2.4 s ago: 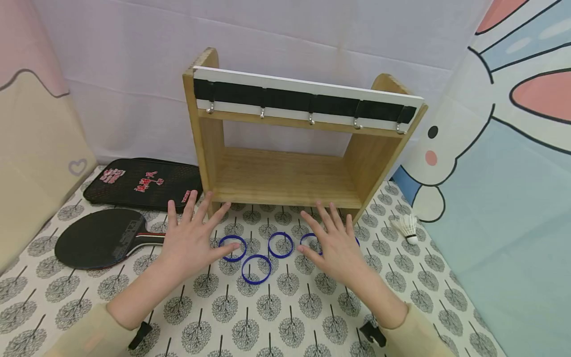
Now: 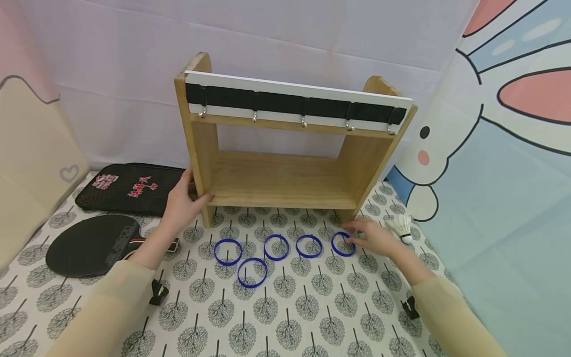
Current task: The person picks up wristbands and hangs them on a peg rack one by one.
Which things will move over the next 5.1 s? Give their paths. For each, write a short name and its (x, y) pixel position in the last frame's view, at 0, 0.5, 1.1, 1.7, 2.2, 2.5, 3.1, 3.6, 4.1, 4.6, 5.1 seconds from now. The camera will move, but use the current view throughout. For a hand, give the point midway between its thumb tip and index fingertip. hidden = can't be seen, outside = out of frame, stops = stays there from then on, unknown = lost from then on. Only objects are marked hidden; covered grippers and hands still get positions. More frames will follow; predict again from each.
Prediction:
blue wristband: (344, 244) (343, 245) (346, 245) (343, 232) (350, 209) (361, 188) (389, 143) (385, 147) stops
right hand: (342, 234) (343, 237) (349, 235) (350, 224) (362, 201) (375, 178) (404, 131) (400, 135) (382, 159) (324, 205) (310, 234)

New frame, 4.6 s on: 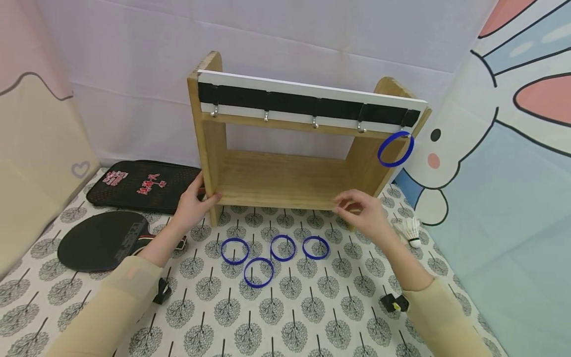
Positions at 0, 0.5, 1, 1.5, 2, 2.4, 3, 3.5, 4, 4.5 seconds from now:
blue wristband: (316, 248) (316, 248) (316, 247) (315, 248) (319, 239) (327, 221) (350, 179) (361, 147) (357, 142) (353, 143)
right hand: (333, 206) (318, 235) (317, 241) (317, 240) (324, 230) (337, 213) (369, 174) (380, 139) (372, 138) (362, 160)

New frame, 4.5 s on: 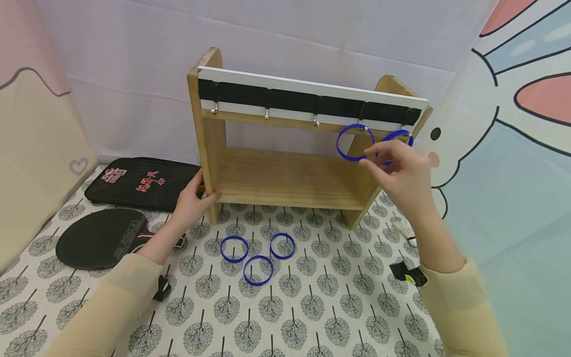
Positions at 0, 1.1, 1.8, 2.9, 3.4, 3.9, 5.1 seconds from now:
blue wristband: (283, 246) (283, 246) (282, 246) (285, 244) (293, 236) (308, 212) (315, 131)
right hand: (363, 159) (297, 239) (287, 257) (290, 249) (295, 234) (311, 202) (321, 117)

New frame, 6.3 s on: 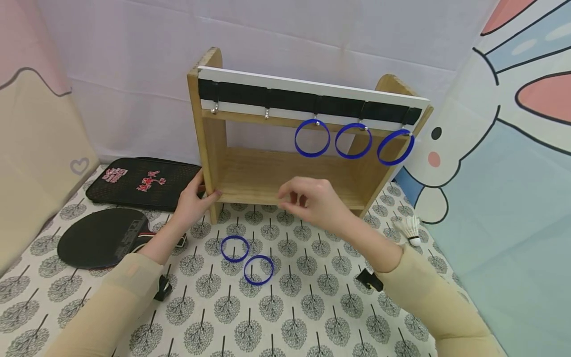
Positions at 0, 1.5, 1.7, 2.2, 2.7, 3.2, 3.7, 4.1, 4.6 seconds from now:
blue wristband: (259, 270) (258, 270) (259, 270) (260, 265) (259, 242) (255, 207) (267, 151) (272, 128) (272, 132)

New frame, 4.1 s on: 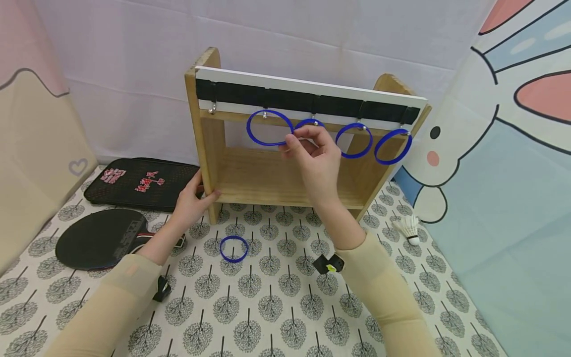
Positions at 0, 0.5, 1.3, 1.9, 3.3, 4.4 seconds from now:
blue wristband: (234, 248) (234, 248) (234, 248) (234, 248) (241, 255) (238, 225)
right hand: (288, 137) (288, 142) (251, 208) (236, 243) (246, 243) (243, 211)

